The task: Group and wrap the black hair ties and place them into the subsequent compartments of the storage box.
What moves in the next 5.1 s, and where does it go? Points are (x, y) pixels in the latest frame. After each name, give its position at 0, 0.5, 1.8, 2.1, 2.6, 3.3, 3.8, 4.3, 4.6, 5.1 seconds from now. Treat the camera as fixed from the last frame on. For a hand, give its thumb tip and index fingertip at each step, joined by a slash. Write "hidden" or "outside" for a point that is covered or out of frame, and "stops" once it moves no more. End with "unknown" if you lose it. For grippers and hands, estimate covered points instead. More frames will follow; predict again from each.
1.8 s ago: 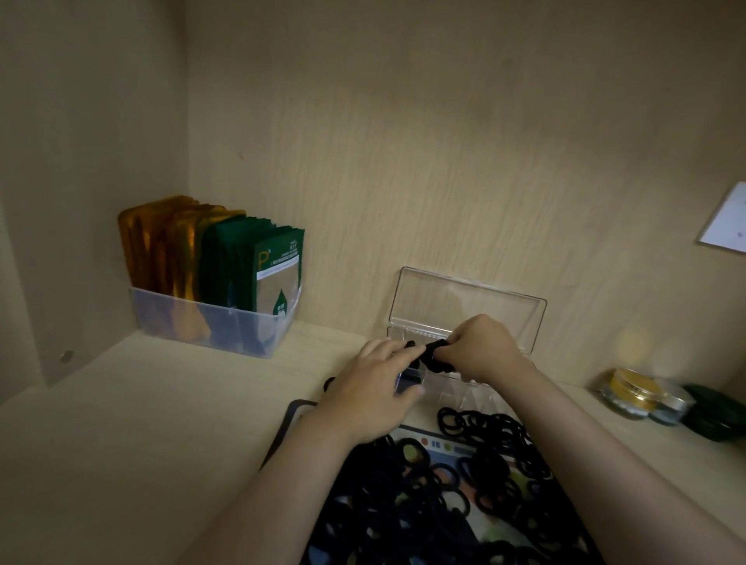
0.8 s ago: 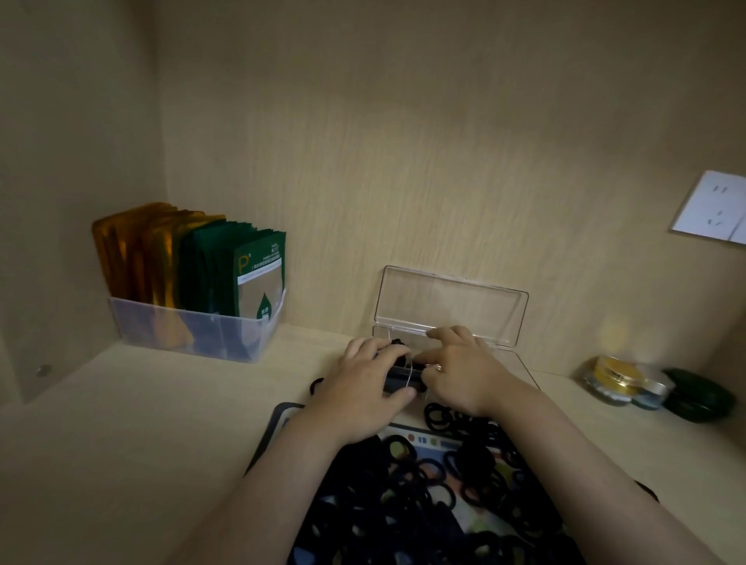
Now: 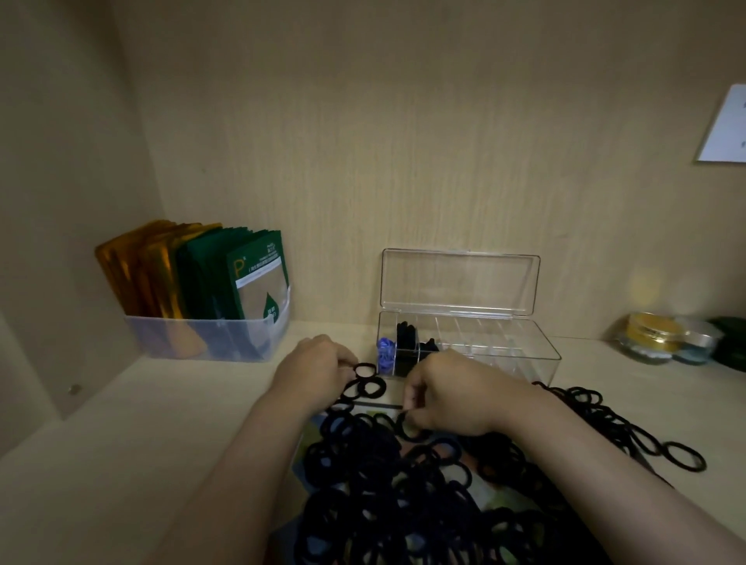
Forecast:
bundle of black hair ties: hidden hidden (393, 384) (381, 361) (386, 375) (358, 357) (371, 364) (393, 359) (344, 339) (356, 339)
left hand: (356, 369)/(359, 364) (322, 366)/(335, 362) (350, 349)/(356, 353) (376, 358)/(386, 362) (389, 368)/(403, 371) (356, 349)/(369, 345) (374, 352)/(389, 343) (391, 351)/(401, 347) (343, 337)/(347, 328) (353, 334)/(354, 315)
right hand: (408, 415)/(406, 415) (395, 387)/(379, 390) (396, 377)/(386, 381) (381, 351)/(369, 358) (388, 373)/(392, 370) (358, 456)/(383, 430) (378, 370)/(375, 378) (391, 342)/(381, 334) (366, 363)/(363, 369) (339, 428)/(345, 413)

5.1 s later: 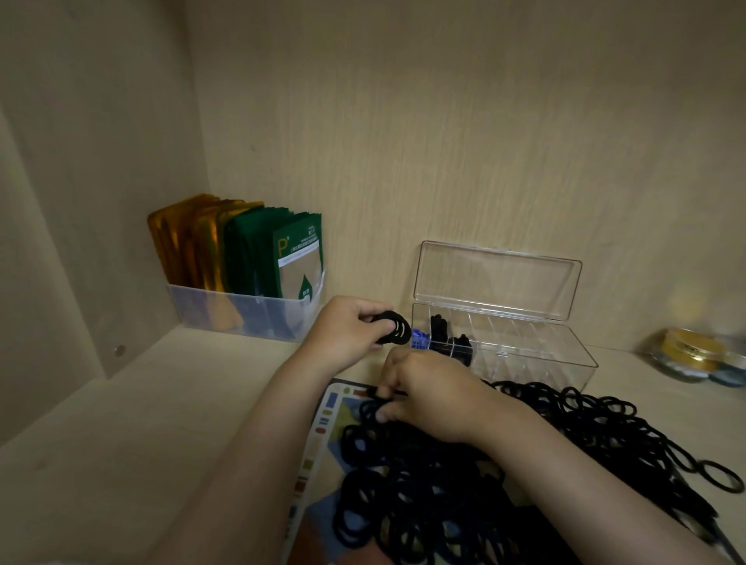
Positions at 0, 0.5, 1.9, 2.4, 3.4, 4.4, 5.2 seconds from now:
bundle of black hair ties: (392, 327) (434, 334) (481, 308) (457, 315) (458, 329) (465, 332) (465, 332)
bundle of black hair ties: hidden hidden hidden hidden hidden (411, 404) (431, 395)
left hand: (390, 322)/(390, 303) (435, 331)/(441, 316) (452, 284)/(460, 294) (440, 325)/(441, 292) (448, 328)/(455, 298) (363, 443)/(369, 432) (392, 369)/(399, 355)
right hand: (373, 413)/(379, 399) (434, 329)/(437, 342) (480, 304)/(474, 311) (456, 310)/(466, 319) (472, 312)/(455, 308) (412, 387)/(403, 392) (429, 385)/(428, 388)

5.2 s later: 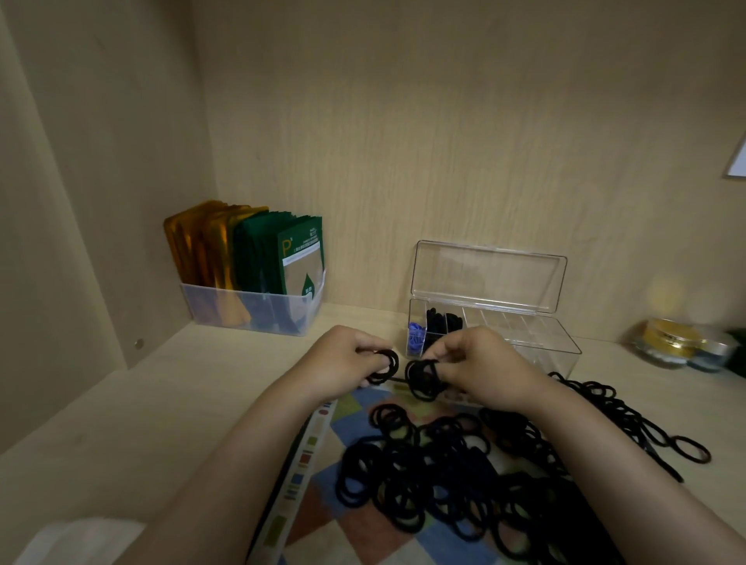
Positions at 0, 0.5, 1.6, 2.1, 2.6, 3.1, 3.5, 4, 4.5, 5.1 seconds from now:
bundle of black hair ties: (423, 379) (422, 361) (402, 363) (423, 365) (431, 364) (453, 357) (496, 318) (474, 322) (477, 335) (479, 339)
left hand: (388, 357)/(395, 344) (419, 350)/(431, 356) (400, 357)/(409, 347) (424, 354)/(431, 348) (433, 370)/(442, 356) (441, 356)/(444, 340) (468, 295)/(474, 294) (455, 324)/(464, 297) (476, 337)/(481, 315) (473, 342)/(475, 321)
right hand: (421, 369)/(420, 372) (421, 356)/(424, 362) (445, 446)/(420, 421) (424, 354)/(423, 353) (423, 354)/(440, 355) (445, 353)/(442, 360) (487, 313)/(487, 322) (469, 319)/(484, 332) (493, 323)/(473, 320) (489, 343)/(481, 354)

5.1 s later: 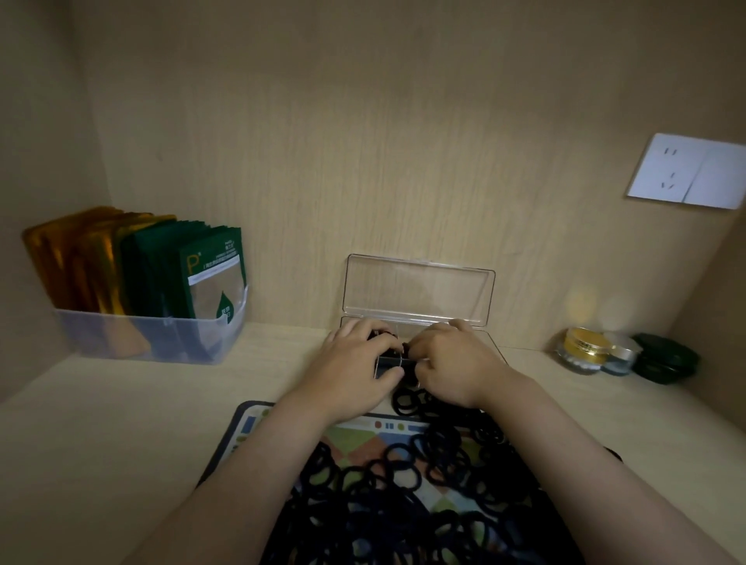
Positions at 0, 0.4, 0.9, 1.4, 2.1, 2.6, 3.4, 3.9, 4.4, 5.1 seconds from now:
bundle of black hair ties: hidden hidden (317, 458) (289, 436) (280, 473) (295, 440) (340, 424) (336, 425) (341, 420) (355, 426)
left hand: (403, 364)/(407, 341) (377, 362)/(386, 365) (311, 457)/(336, 449) (298, 423)/(312, 425) (287, 460)/(295, 460) (303, 435)/(305, 414) (352, 424)/(364, 405) (336, 417)/(356, 394) (343, 400)/(354, 392) (353, 432)/(347, 411)
right hand: (420, 364)/(413, 374) (399, 390)/(381, 393) (351, 480)/(332, 467) (362, 418)/(337, 414) (337, 431)/(314, 433) (335, 494)/(312, 491) (344, 428)/(346, 421) (346, 400)/(341, 408) (336, 414)/(348, 399) (351, 421)/(348, 419)

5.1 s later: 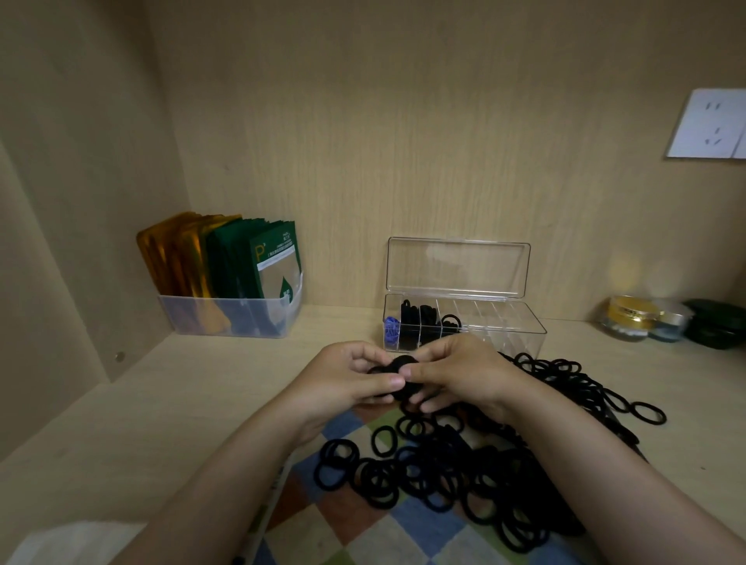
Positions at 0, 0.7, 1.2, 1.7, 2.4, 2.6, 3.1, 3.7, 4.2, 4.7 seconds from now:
bundle of black hair ties: (402, 377) (399, 367) (440, 345) (479, 316) (444, 307) (439, 313) (444, 311) (447, 321) stops
left hand: (401, 382)/(395, 366) (398, 359)/(401, 356) (434, 344)/(442, 333) (466, 302)/(476, 297) (424, 297)/(435, 277) (435, 305)/(444, 285) (438, 305)/(446, 291) (440, 312)/(444, 294) (443, 315)/(450, 294) (422, 347)/(429, 351)
right hand: (399, 373)/(396, 372) (399, 362)/(397, 361) (438, 343)/(432, 343) (473, 309)/(469, 315) (440, 302)/(457, 308) (446, 305)/(458, 303) (463, 299)/(442, 297) (468, 300)/(446, 297) (446, 313)/(447, 318) (432, 363)/(425, 363)

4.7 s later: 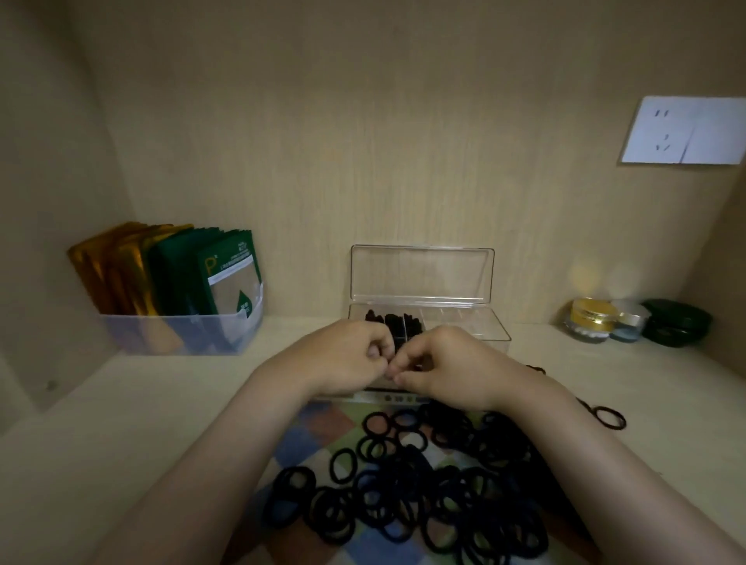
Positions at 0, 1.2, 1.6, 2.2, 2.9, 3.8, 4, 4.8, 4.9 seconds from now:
bundle of black hair ties: hidden (284, 501) (290, 468) (373, 434) (364, 404) (394, 381) (391, 382) (394, 380) (398, 376)
left hand: (383, 362)/(390, 366) (286, 493)/(307, 479) (292, 451)/(309, 454) (373, 423)/(392, 415) (359, 398)/(368, 397) (390, 365)/(409, 371) (396, 372)/(412, 367) (390, 365)/(390, 358) (390, 371)/(393, 361)
right hand: (392, 380)/(386, 379) (326, 511)/(306, 494) (355, 422)/(335, 420) (416, 409)/(397, 409) (410, 411)/(408, 417) (403, 376)/(396, 380) (390, 377)/(395, 378) (387, 375)/(388, 375) (390, 369)/(391, 369)

